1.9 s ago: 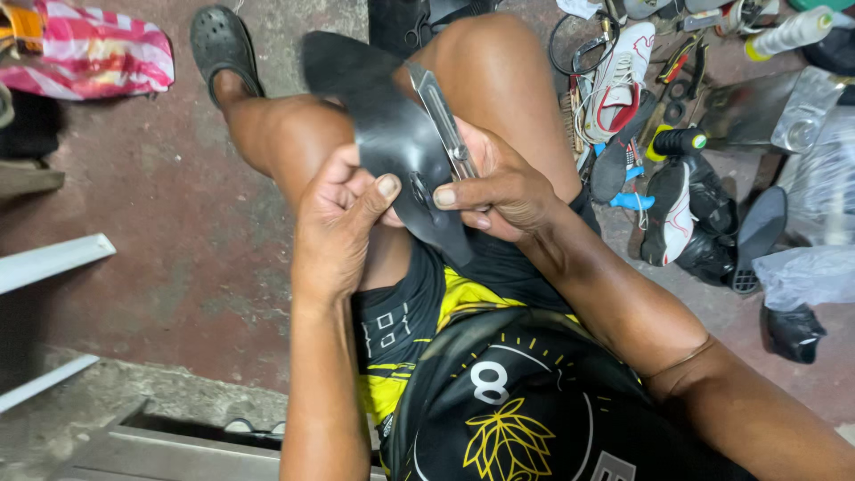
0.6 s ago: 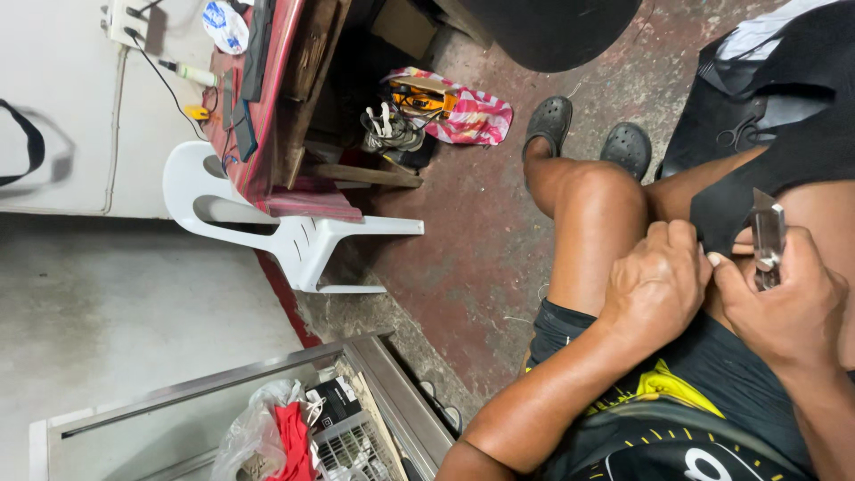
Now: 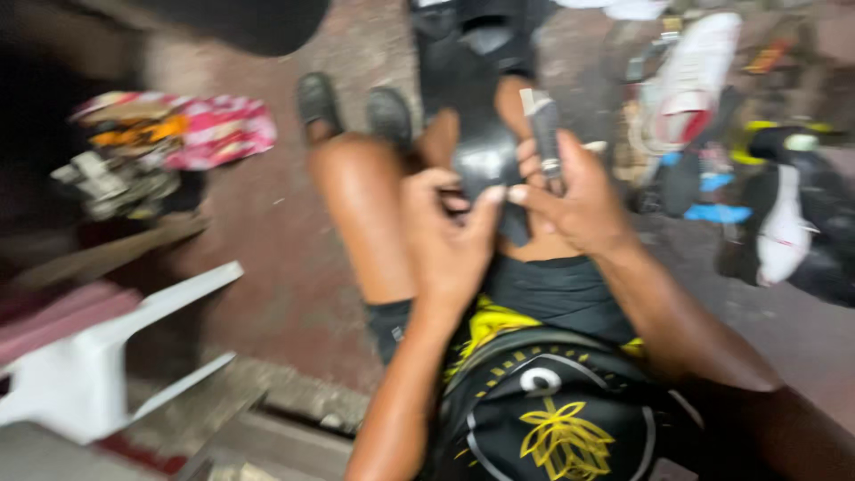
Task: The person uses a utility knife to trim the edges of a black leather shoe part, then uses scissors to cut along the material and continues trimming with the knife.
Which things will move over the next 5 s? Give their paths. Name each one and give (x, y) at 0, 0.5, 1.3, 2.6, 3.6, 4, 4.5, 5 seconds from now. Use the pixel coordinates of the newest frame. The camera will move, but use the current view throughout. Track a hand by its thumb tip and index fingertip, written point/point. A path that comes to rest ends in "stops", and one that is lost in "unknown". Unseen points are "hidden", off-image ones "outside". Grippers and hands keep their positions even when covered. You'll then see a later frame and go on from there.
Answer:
black leather shoe piece: (484, 150) (497, 154) (494, 135) (507, 185) (476, 213) (458, 222) (427, 221) (428, 218)
silver utility knife: (542, 131) (575, 183) (561, 171) (576, 156) (514, 127) (475, 129) (473, 227) (462, 230)
left hand: (490, 199)/(456, 190) (508, 203)/(504, 210) (518, 198)/(520, 207) (474, 188)/(467, 168) (462, 205)/(469, 209) (432, 204)/(444, 199) (406, 212)/(414, 214) (409, 211)/(414, 207)
right hand: (517, 198)/(527, 161) (542, 204)/(560, 191) (546, 201)/(560, 192) (563, 222)/(560, 184) (492, 197)/(497, 160) (453, 193)/(459, 158) (484, 245)/(484, 230) (479, 253)/(483, 232)

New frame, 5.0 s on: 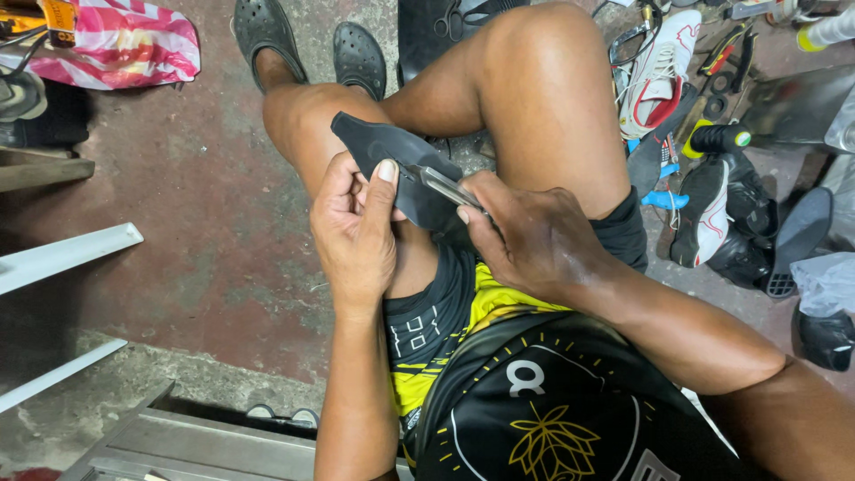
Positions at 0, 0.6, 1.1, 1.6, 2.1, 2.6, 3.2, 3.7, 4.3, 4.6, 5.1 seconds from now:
black leather shoe piece: (407, 174) (428, 184) (435, 188) (431, 189) (440, 185) (449, 185) (453, 180) (474, 189) (468, 186) (471, 162) (473, 171)
silver utility knife: (448, 188) (452, 186) (455, 191) (505, 171) (478, 117) (470, 124) (482, 123) (483, 122) (468, 140) (475, 114) (485, 104)
left hand: (387, 165)/(391, 160) (405, 164)/(401, 155) (410, 162)/(405, 153) (389, 157)/(411, 163) (390, 166)/(421, 149) (399, 153)/(438, 141) (410, 137)/(447, 147) (435, 180)/(461, 170) (436, 162)/(427, 168) (443, 153)/(442, 144) (459, 153)/(452, 149)
right hand: (465, 213)/(470, 191) (470, 218)/(482, 206) (473, 221)/(492, 214) (485, 196)/(502, 192) (461, 176)/(462, 155) (471, 180)/(463, 159) (472, 169)/(474, 159) (497, 173)/(480, 156) (488, 174)/(465, 170) (487, 157)/(481, 160) (489, 154)/(492, 159)

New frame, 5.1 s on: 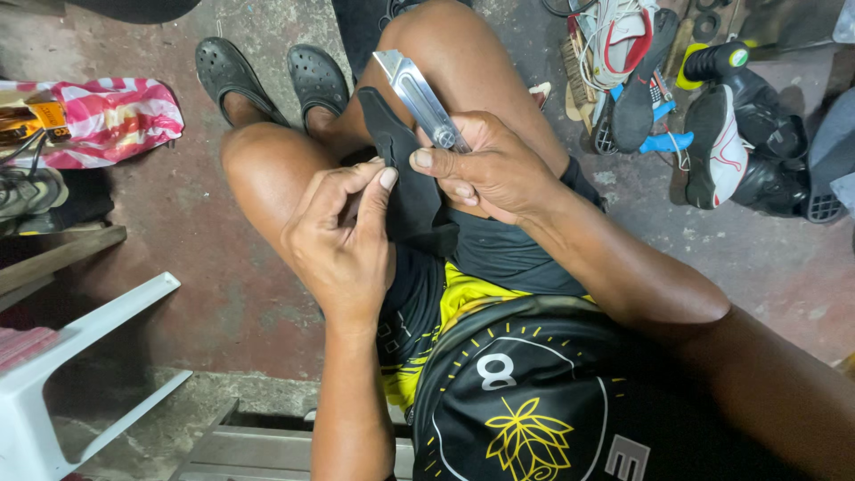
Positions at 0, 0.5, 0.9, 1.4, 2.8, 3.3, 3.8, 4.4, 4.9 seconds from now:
black leather shoe piece: (407, 180) (378, 164) (377, 182) (359, 197) (323, 219) (318, 205) (333, 184) (300, 180) (327, 182)
silver utility knife: (422, 103) (400, 120) (392, 145) (353, 145) (498, 74) stops
left hand: (384, 169)/(376, 167) (376, 180)/(354, 180) (369, 186)/(351, 184) (341, 190)/(329, 190) (284, 202)/(265, 165) (285, 190)/(253, 156) (297, 169)/(253, 127) (251, 166)/(189, 131) (292, 174)/(232, 127)
right hand: (422, 159)/(430, 161) (393, 174)/(394, 166) (382, 185)/(384, 170) (354, 190)/(348, 172) (559, 176)/(556, 173) (548, 191)/(559, 184) (563, 204)/(561, 193) (619, 196)/(619, 189) (669, 170)/(669, 164)

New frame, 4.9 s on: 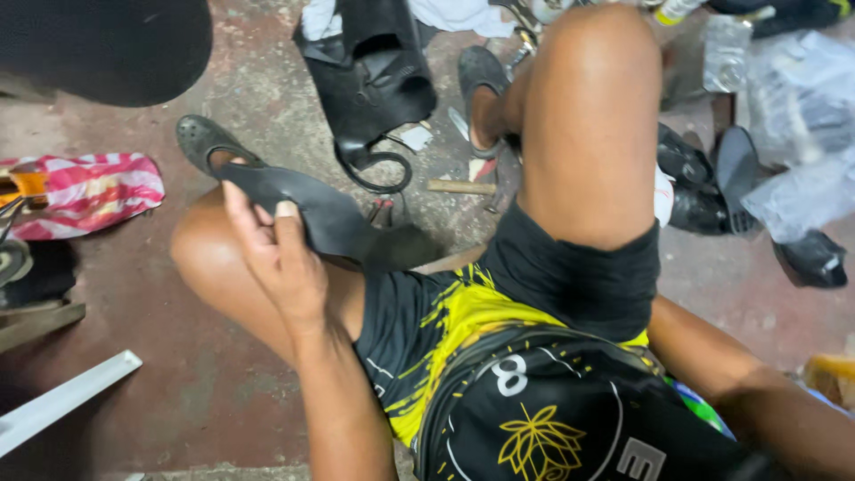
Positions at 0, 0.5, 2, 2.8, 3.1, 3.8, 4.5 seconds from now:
black leather shoe piece: (321, 214) (261, 176) (283, 140) (282, 148) (281, 152) (285, 145) (288, 153)
large metal scissors: hidden hidden (339, 80) (354, 189) (356, 188) (347, 180) (337, 183)
left hand: (288, 206)/(232, 166) (231, 165)/(167, 124) (223, 129)/(251, 143) (227, 134)/(244, 141) (211, 131)/(233, 145) (222, 128)/(237, 132) (221, 131)/(241, 137)
right hand: (620, 196)/(619, 192) (554, 2)/outside (355, 105)/(368, 111) (405, 235)/(423, 238) (409, 223)/(428, 234) (394, 238)/(424, 234) (379, 245)/(403, 233)

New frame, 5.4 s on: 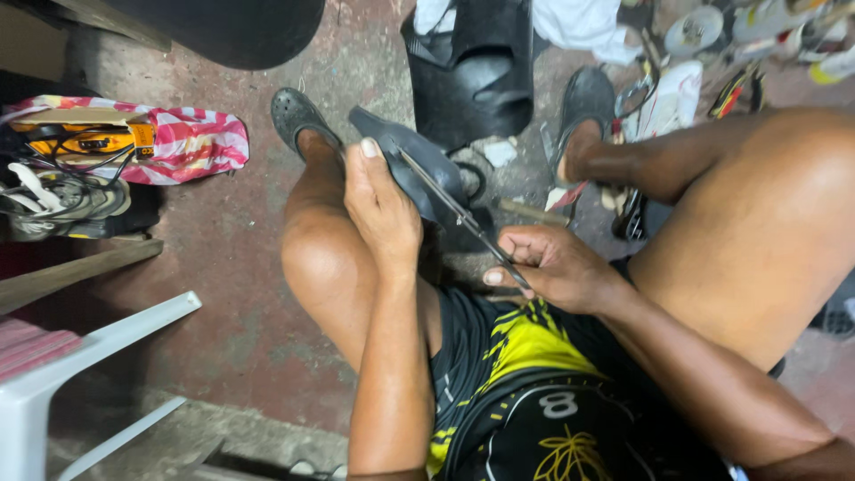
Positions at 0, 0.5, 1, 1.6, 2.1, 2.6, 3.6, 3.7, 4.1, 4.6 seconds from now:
black leather shoe piece: (425, 171) (430, 162) (438, 174) (417, 158) (424, 158) (420, 165) (432, 166) (432, 165) (447, 177) (454, 176)
large metal scissors: (464, 216) (466, 213) (474, 202) (457, 200) (459, 194) (450, 196) (457, 203) (456, 202) (469, 206) (478, 201)
left hand: (367, 144)/(387, 156) (381, 135)/(394, 159) (408, 144)/(403, 168) (381, 139)/(394, 160) (387, 140)/(401, 154) (379, 142)/(408, 144) (388, 140)/(416, 146) (388, 143)/(418, 143) (414, 142)/(425, 157) (423, 147)/(435, 151)
right hand: (489, 279)/(512, 279) (490, 272)/(514, 274) (515, 231)/(516, 256) (484, 246)/(487, 253) (486, 241)/(481, 244) (468, 249)/(500, 253) (470, 260)/(496, 265) (468, 261)/(496, 267) (474, 252)/(500, 268) (488, 231)/(504, 257)

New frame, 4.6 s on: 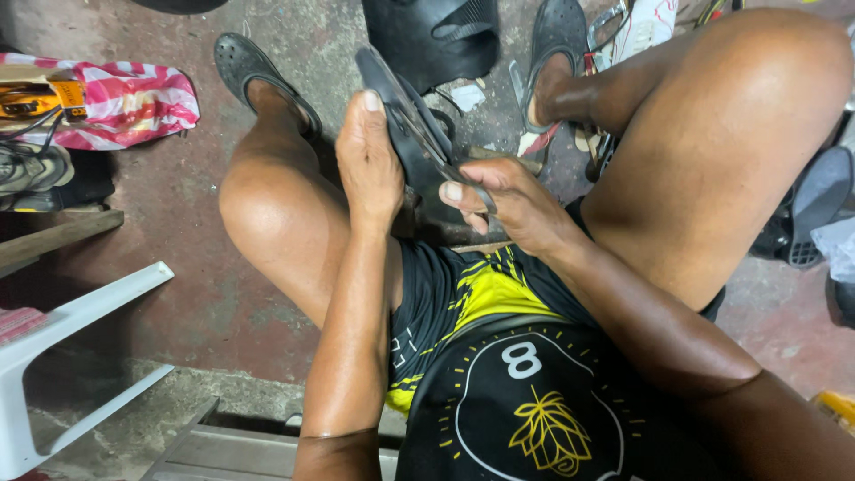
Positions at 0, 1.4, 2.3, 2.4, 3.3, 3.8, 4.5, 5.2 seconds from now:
black leather shoe piece: (412, 131) (404, 125) (411, 135) (416, 139) (372, 120) (364, 146) (353, 147) (350, 143)
large metal scissors: (436, 155) (424, 155) (463, 161) (467, 164) (768, 56) (643, 51) (560, 48) (552, 49)
left hand: (372, 100)/(390, 104) (353, 98)/(385, 97) (376, 91)/(374, 123) (388, 94)/(380, 125) (317, 85)/(355, 81) (311, 100)/(340, 97) (314, 102)/(328, 98) (313, 97)/(321, 90)
right hand: (447, 187)/(469, 214) (440, 210)/(468, 217) (523, 148)/(516, 213) (533, 160)/(513, 208) (775, 81)/(741, 126) (559, 111)/(570, 119) (549, 72)/(565, 63) (555, 117)/(571, 117)

